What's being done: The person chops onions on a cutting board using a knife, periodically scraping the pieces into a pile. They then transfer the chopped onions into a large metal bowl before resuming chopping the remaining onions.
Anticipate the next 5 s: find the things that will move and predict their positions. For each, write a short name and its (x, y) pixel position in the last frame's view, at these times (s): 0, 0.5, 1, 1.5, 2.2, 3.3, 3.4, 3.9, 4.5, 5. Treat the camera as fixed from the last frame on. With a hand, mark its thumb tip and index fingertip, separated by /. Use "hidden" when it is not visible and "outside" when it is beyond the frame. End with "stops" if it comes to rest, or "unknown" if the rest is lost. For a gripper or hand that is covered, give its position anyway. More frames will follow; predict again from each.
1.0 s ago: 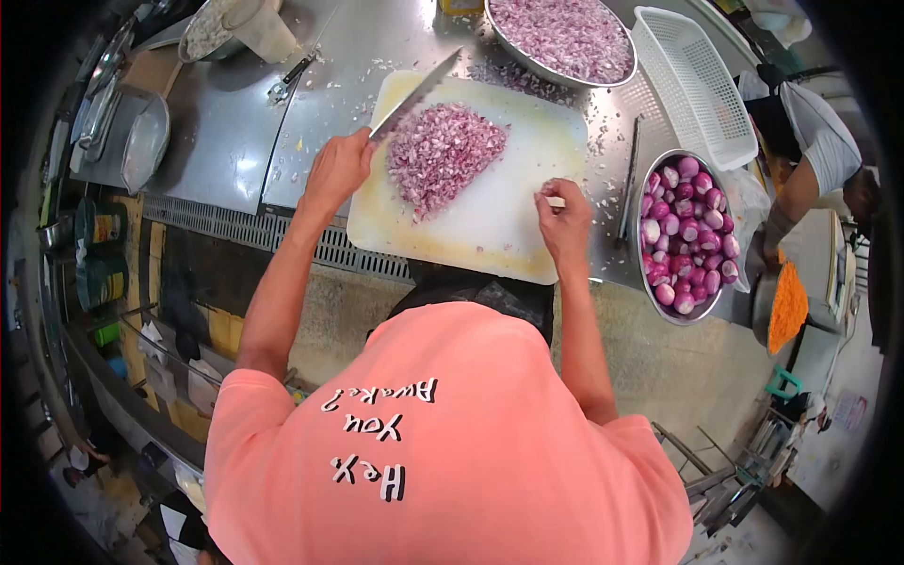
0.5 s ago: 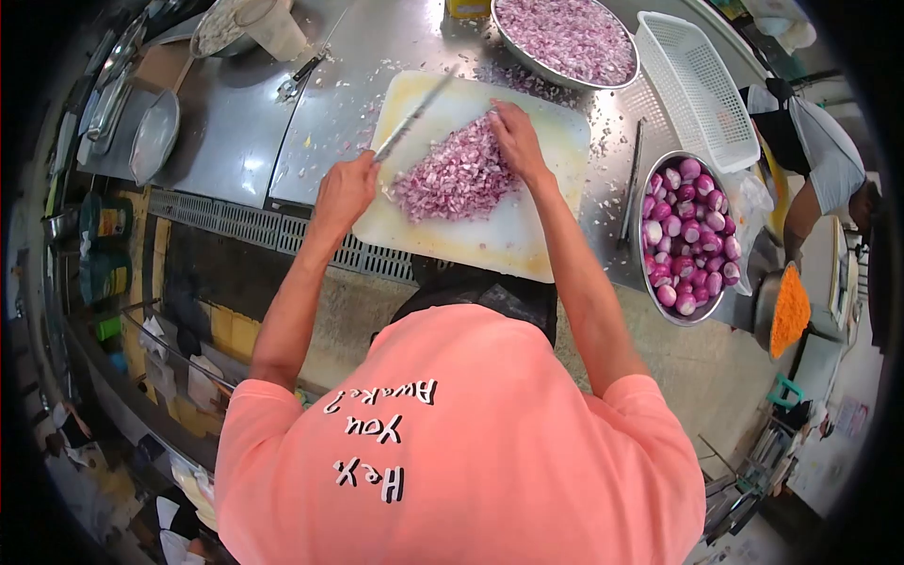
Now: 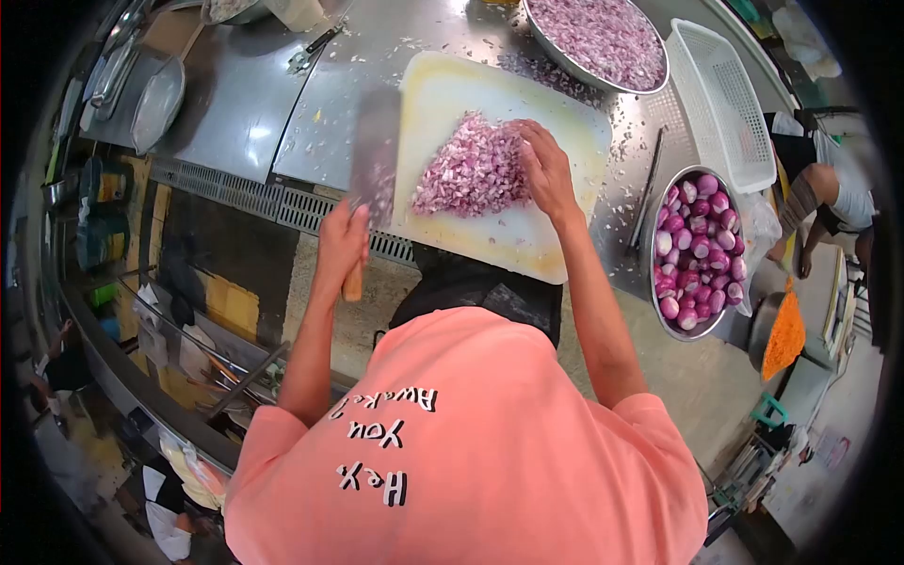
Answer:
cleaver with wooden handle: (371, 169) (470, 166) (559, 41) (463, 57) (507, 169) (467, 172) (507, 169) (581, 89) (422, 110) (551, 130)
pile of chopped red onion: (476, 171) (490, 154) (576, 22) (523, 162) (511, 191) (483, 187) (505, 177) (623, 38) (507, 230) (507, 230)
left hand: (368, 204)/(367, 215) (471, 202)/(470, 206) (564, 56)/(560, 61) (429, 96)/(420, 100) (448, 166)/(460, 160) (451, 213)/(446, 225) (482, 205)/(476, 221) (561, 98)/(552, 127) (399, 160)/(385, 171) (496, 130)/(506, 126)
right hand: (517, 145)/(510, 127) (508, 142)/(508, 122) (621, 9)/(607, 4) (592, 162)/(599, 146) (590, 201)/(591, 186) (501, 189)/(528, 162) (500, 181)/(530, 155) (601, 28)/(648, 17) (610, 102)/(608, 100) (478, 242)/(519, 197)

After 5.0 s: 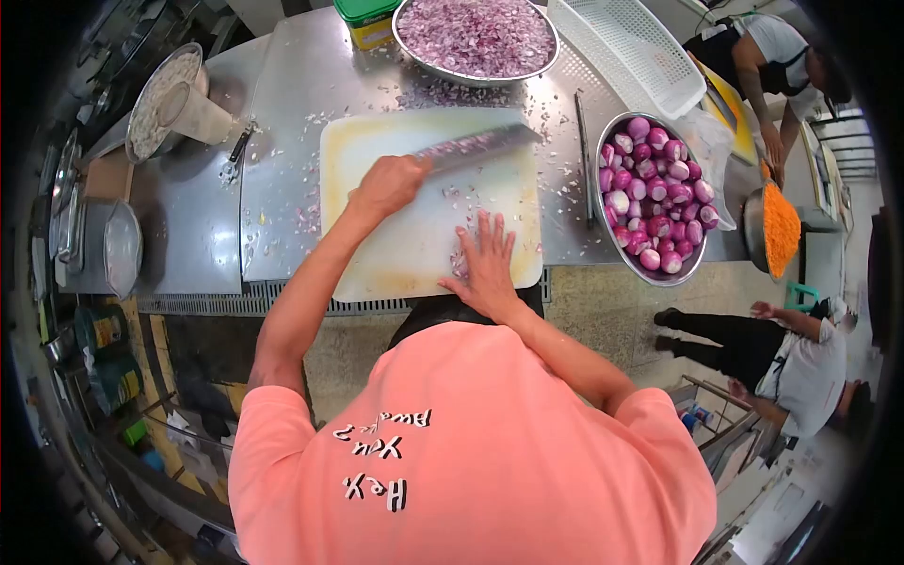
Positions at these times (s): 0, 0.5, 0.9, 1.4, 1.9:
cleaver with wooden handle: (466, 148) (368, 162) (415, 205) (449, 202) (451, 149)
pile of chopped red onion: (460, 260) (462, 229) (461, 229) (468, 206) hidden
left hand: (416, 172)/(425, 163) (343, 208)/(348, 196) (392, 255)/(389, 259) (445, 255)/(447, 270) (435, 202)/(439, 233)
right hand: (442, 278)/(461, 224) (457, 223)/(500, 188) (489, 219)/(495, 194) (454, 224)/(470, 189) (489, 5)/outside

